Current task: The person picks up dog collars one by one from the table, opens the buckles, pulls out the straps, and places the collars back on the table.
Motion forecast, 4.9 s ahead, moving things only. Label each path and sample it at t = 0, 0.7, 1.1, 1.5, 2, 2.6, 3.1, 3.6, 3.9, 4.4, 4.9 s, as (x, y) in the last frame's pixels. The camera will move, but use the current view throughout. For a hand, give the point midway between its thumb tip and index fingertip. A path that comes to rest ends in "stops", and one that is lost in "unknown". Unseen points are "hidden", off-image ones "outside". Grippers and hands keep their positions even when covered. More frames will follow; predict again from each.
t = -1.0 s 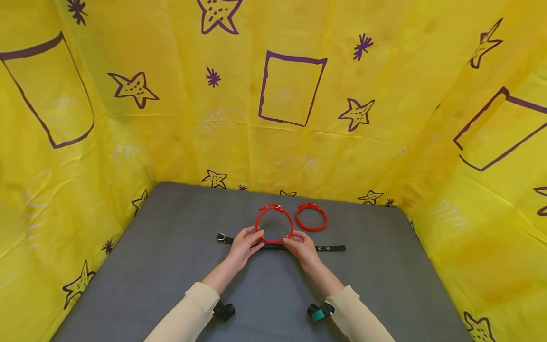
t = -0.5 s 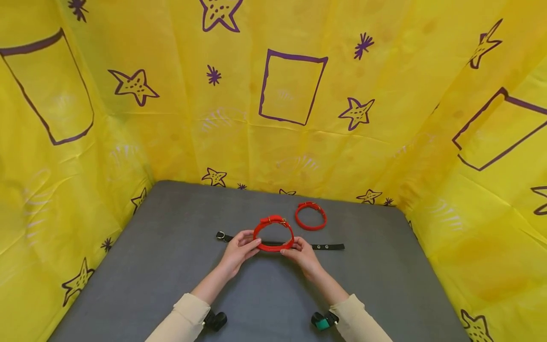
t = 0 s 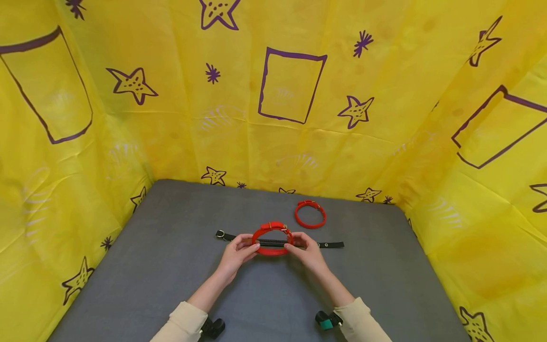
red dog collar: (273, 238) (272, 246) (272, 248) (272, 249) (272, 252) (272, 252) (274, 254) (273, 254) (273, 253) (273, 248) (275, 249)
left hand: (254, 244) (252, 250) (252, 252) (252, 252) (256, 248) (256, 249) (259, 251) (259, 252) (264, 248) (270, 244) (268, 244)

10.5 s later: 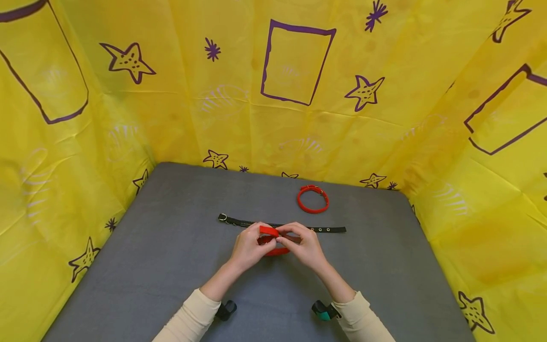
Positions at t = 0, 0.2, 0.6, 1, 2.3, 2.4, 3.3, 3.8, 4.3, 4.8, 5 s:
left hand: (271, 239) (271, 239) (271, 239) (270, 239) (269, 236) (268, 236) (266, 235) stops

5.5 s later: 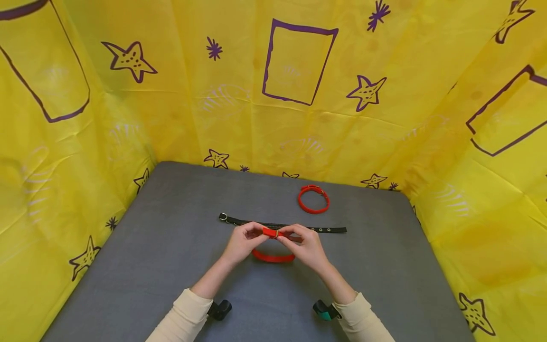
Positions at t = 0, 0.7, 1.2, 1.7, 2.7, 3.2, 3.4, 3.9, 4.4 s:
left hand: (265, 236) (272, 240) (272, 239) (271, 240) (266, 237) (249, 227) (241, 226) (227, 228) (220, 234)
right hand: (275, 239) (275, 240) (278, 240) (276, 241) (285, 238) (314, 229) (324, 227) (336, 232) (338, 244)

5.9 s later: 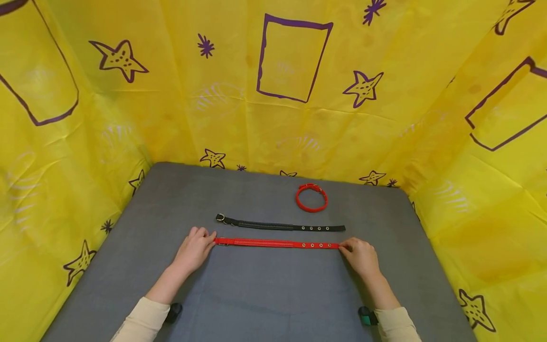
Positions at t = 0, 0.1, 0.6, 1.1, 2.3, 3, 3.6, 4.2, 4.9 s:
red dog collar: (311, 198) (311, 198) (311, 198) (311, 198) (311, 198) (314, 198) (312, 198) (307, 199) (296, 198)
left hand: (210, 241) (210, 240) (214, 235) (242, 231) (292, 201) (295, 198) (296, 199) (290, 198) (276, 200)
right hand: (338, 250) (338, 250) (338, 247) (329, 235) (329, 204) (328, 203) (324, 202) (316, 203) (307, 205)

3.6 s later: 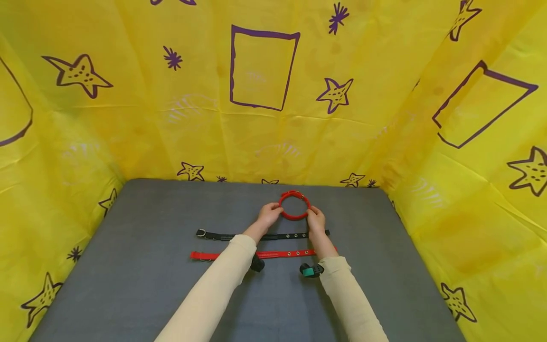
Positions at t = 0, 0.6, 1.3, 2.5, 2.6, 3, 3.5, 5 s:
red dog collar: (294, 205) (288, 207) (277, 207) (267, 224) (267, 225) (265, 227) (264, 231) (260, 240)
left hand: (278, 207) (272, 207) (257, 210) (245, 229) (245, 230) (244, 232) (242, 234) (239, 240)
right hand: (307, 208) (298, 209) (288, 213) (281, 231) (280, 233) (279, 236) stops

